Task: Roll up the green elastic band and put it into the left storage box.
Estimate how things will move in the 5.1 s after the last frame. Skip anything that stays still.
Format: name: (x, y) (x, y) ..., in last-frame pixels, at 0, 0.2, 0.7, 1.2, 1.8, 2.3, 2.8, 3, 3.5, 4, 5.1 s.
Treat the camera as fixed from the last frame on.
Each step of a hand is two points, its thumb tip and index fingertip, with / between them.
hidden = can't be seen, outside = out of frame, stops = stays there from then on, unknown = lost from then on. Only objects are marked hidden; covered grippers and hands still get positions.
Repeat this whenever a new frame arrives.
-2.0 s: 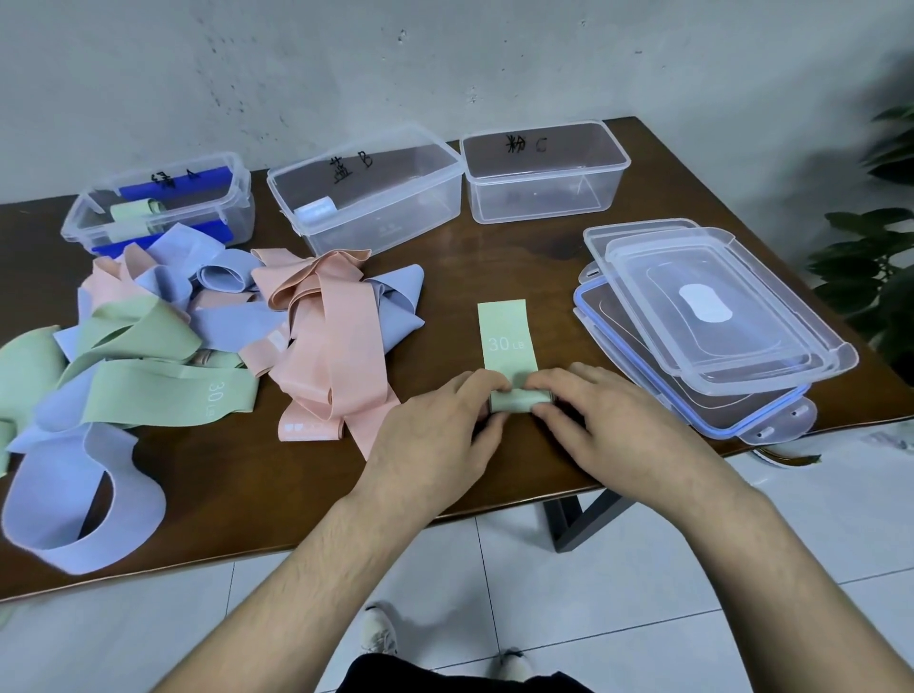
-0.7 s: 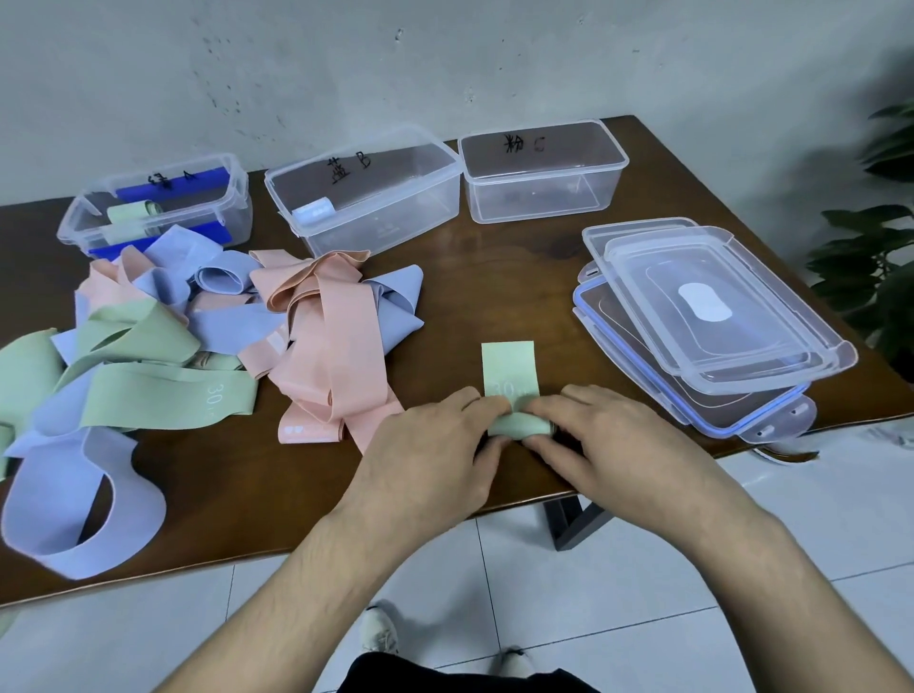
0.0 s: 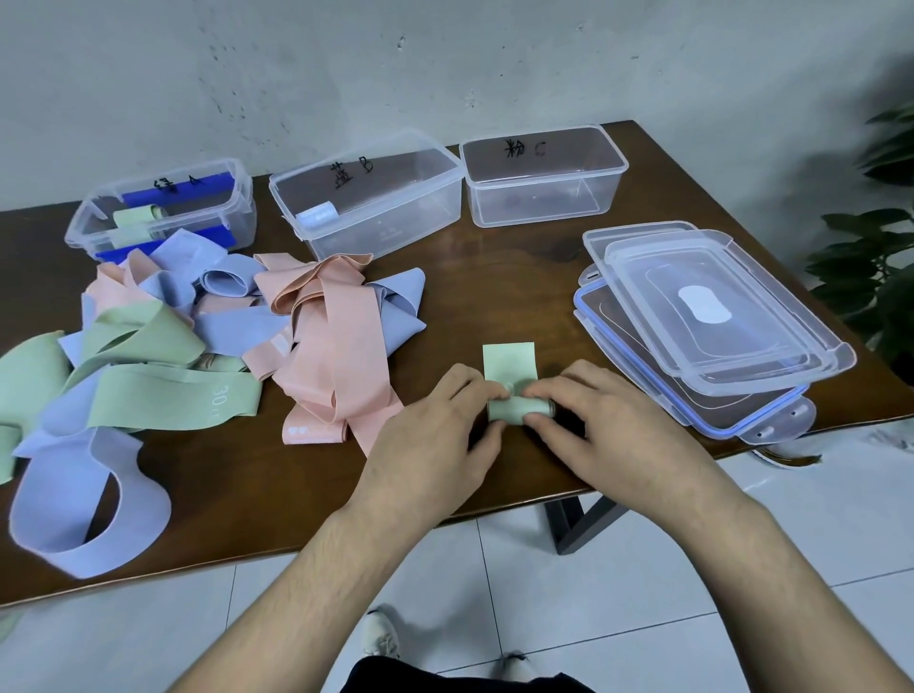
green elastic band: (514, 389) (513, 386) (513, 380) (514, 380) (522, 406) (518, 391) (509, 361) (462, 350) (356, 314) (253, 244) (115, 201)
left hand: (506, 420)/(506, 390) (502, 406)/(504, 379) (501, 404)/(509, 378) (501, 400)/(506, 374) (506, 406)/(511, 378) (502, 409)/(512, 370) (487, 364)/(503, 321) (464, 332)/(465, 303) (362, 308)/(336, 243) (251, 257)/(245, 226) (69, 180)/(87, 191)
right hand: (527, 416)/(514, 384) (531, 430)/(519, 394) (528, 406)/(514, 372) (526, 399)/(514, 373) (530, 435)/(525, 397) (531, 413)/(520, 364) (507, 386)/(524, 362) (458, 387)/(475, 355) (345, 367)/(323, 274) (236, 283)/(226, 205) (127, 194)/(124, 188)

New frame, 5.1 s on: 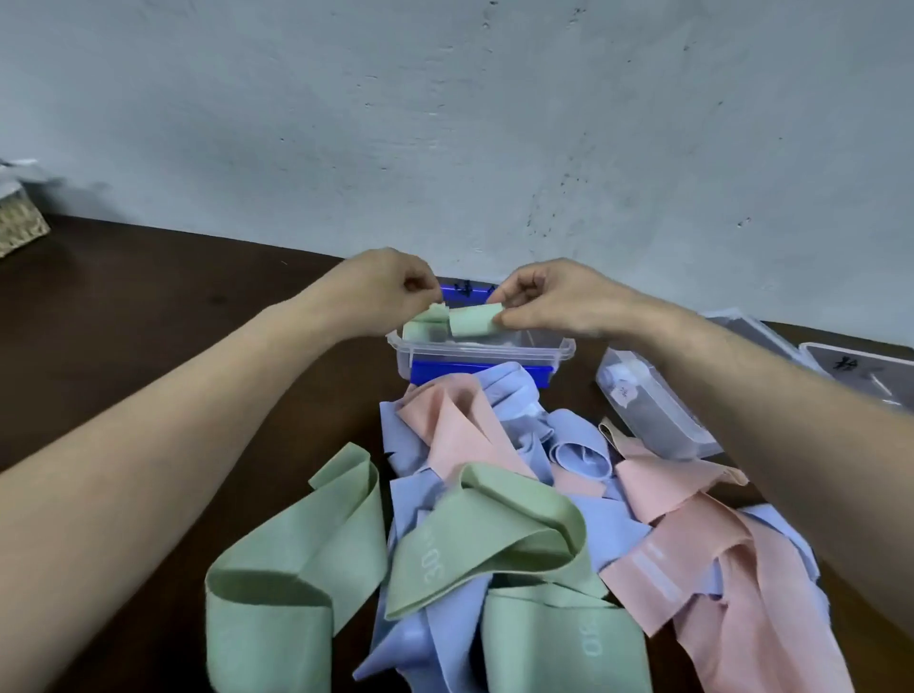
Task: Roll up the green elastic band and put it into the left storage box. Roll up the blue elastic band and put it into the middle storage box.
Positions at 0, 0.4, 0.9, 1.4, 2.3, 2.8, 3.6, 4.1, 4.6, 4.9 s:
green elastic band: (476, 321) (428, 336) (424, 336) (432, 333) stops
blue elastic band: (783, 540) (783, 540) (783, 540) (783, 540) (783, 540) (783, 544) (851, 619) outside outside outside
left hand: (440, 287)/(443, 298) (419, 306)/(431, 321) (415, 307)/(431, 324) (416, 308)/(438, 315) (669, 471)/(690, 469) (842, 644)/(882, 581) (875, 692)/(862, 593) outside/(867, 692) outside outside
right hand: (498, 321)/(490, 311) (443, 344)/(438, 332) (443, 353)/(436, 339) (452, 322)/(456, 330) (753, 455)/(844, 506) (827, 572)/(808, 516) outside outside outside outside

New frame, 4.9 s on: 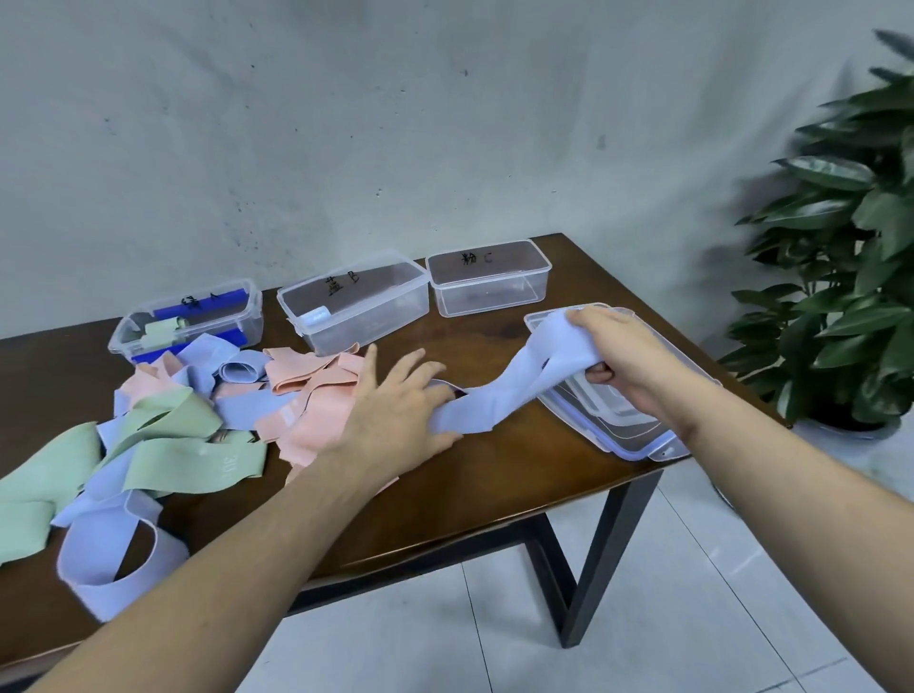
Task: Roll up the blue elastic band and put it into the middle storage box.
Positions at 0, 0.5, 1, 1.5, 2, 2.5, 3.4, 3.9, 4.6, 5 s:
blue elastic band: (520, 380) (523, 370) (491, 383) (464, 335) (448, 364) (461, 396) (464, 398) (463, 398) (452, 396) (446, 393)
left hand: (464, 427)/(455, 391) (529, 432)/(516, 423) (456, 326)/(466, 318) (419, 242)/(410, 258) (390, 266)/(381, 274) (427, 314)/(421, 311) (488, 487)/(479, 461) (480, 480)/(478, 473) (480, 471)/(480, 470) (471, 468)/(476, 461)
right hand: (575, 315)/(553, 320) (557, 296)/(535, 290) (515, 344)/(511, 359) (491, 292)/(464, 344) (448, 368)/(441, 365) (460, 405)/(479, 399) (503, 477)/(488, 460) (499, 483)/(485, 472) (494, 472)/(487, 464) (497, 461)/(489, 456)

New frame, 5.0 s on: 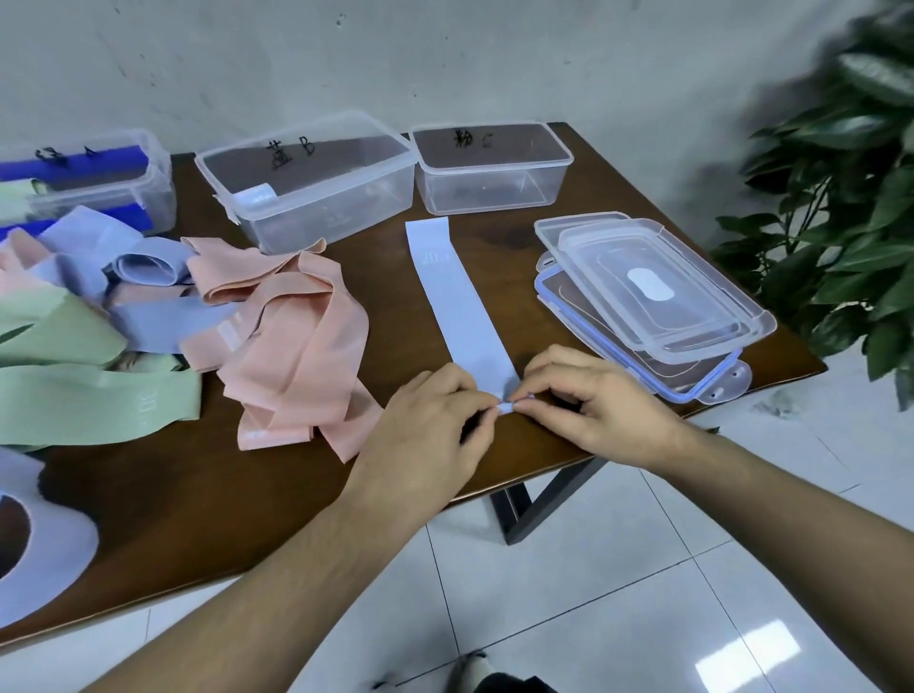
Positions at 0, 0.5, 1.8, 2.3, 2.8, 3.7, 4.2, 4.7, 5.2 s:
blue elastic band: (460, 314) (462, 309) (460, 292) (477, 324) (478, 319) (476, 311) (483, 340) (481, 333) (476, 330)
left hand: (489, 411)/(493, 401) (489, 405)/(486, 390) (475, 376)/(476, 357) (491, 412)/(497, 403) (492, 389)/(488, 359) (483, 378)/(479, 355) (496, 412)/(492, 385) (495, 399)/(490, 362) (490, 388)/(483, 357)
right hand: (521, 402)/(510, 395) (517, 401)/(498, 381) (503, 367)/(487, 352) (516, 409)/(497, 392) (515, 387)/(491, 377) (502, 376)/(489, 355) (516, 396)/(498, 388) (512, 389)/(497, 376) (507, 388)/(493, 365)

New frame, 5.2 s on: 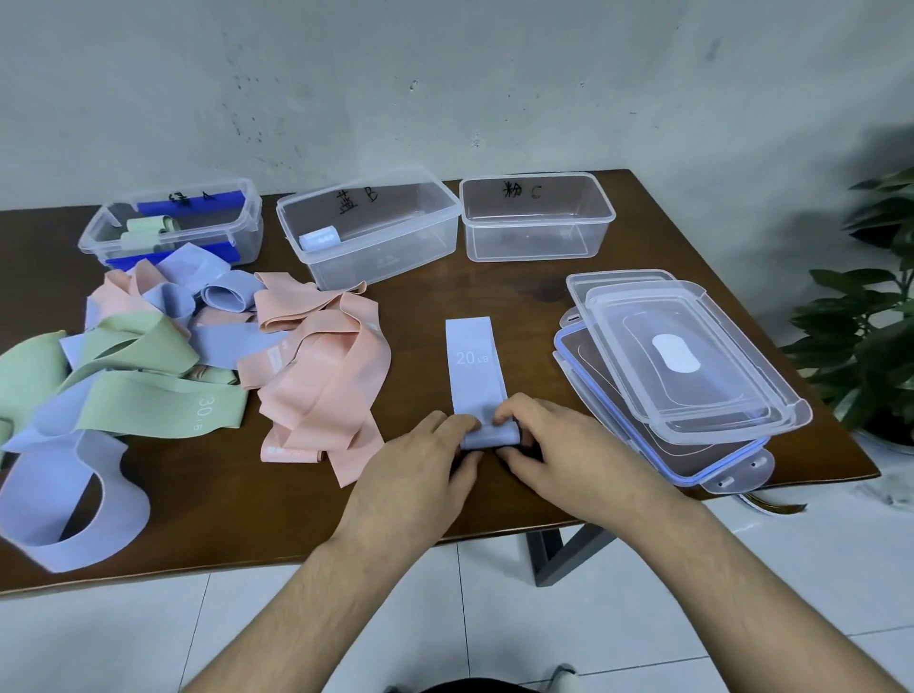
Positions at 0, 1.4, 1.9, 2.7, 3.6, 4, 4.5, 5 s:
blue elastic band: (477, 384) (482, 404) (479, 398) (479, 393) (491, 433) (490, 430) (489, 423) (490, 417)
left hand: (480, 441)/(481, 410) (477, 455)/(482, 427) (471, 444)/(474, 417) (476, 427)/(477, 388) (481, 465)/(490, 437) (482, 458)/(483, 425) (474, 438)/(480, 405) (472, 424)/(477, 398)
right hand: (498, 443)/(490, 418) (503, 452)/(487, 426) (499, 435)/(486, 418) (496, 427)/(478, 393) (504, 458)/(486, 439) (500, 454)/(486, 436) (500, 441)/(490, 420) (500, 434)/(485, 403)

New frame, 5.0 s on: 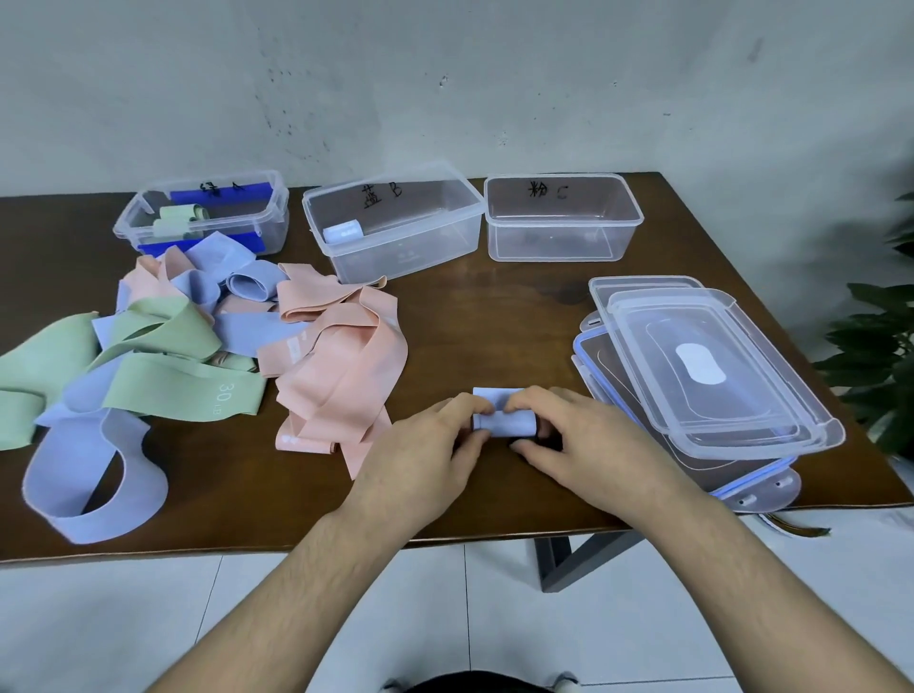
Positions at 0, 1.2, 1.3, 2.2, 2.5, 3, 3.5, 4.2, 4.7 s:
blue elastic band: (504, 419) (503, 392) (504, 392) (541, 339) (540, 334) (485, 291) (395, 225) (325, 189) (349, 194)
left hand: (486, 425)/(492, 399) (488, 401)/(492, 359) (486, 396)/(489, 359) (531, 354)/(511, 330) (553, 331)/(555, 323) (496, 295)/(505, 285) (409, 235)/(410, 237) (314, 199)/(320, 188) (339, 193)/(338, 182)
right hand: (513, 436)/(499, 404) (509, 391)/(494, 361) (507, 399)/(493, 364) (528, 366)/(556, 334) (533, 366)/(554, 330) (476, 325)/(474, 249) (386, 257)/(395, 200) (344, 190)/(335, 177) (358, 203)/(349, 192)

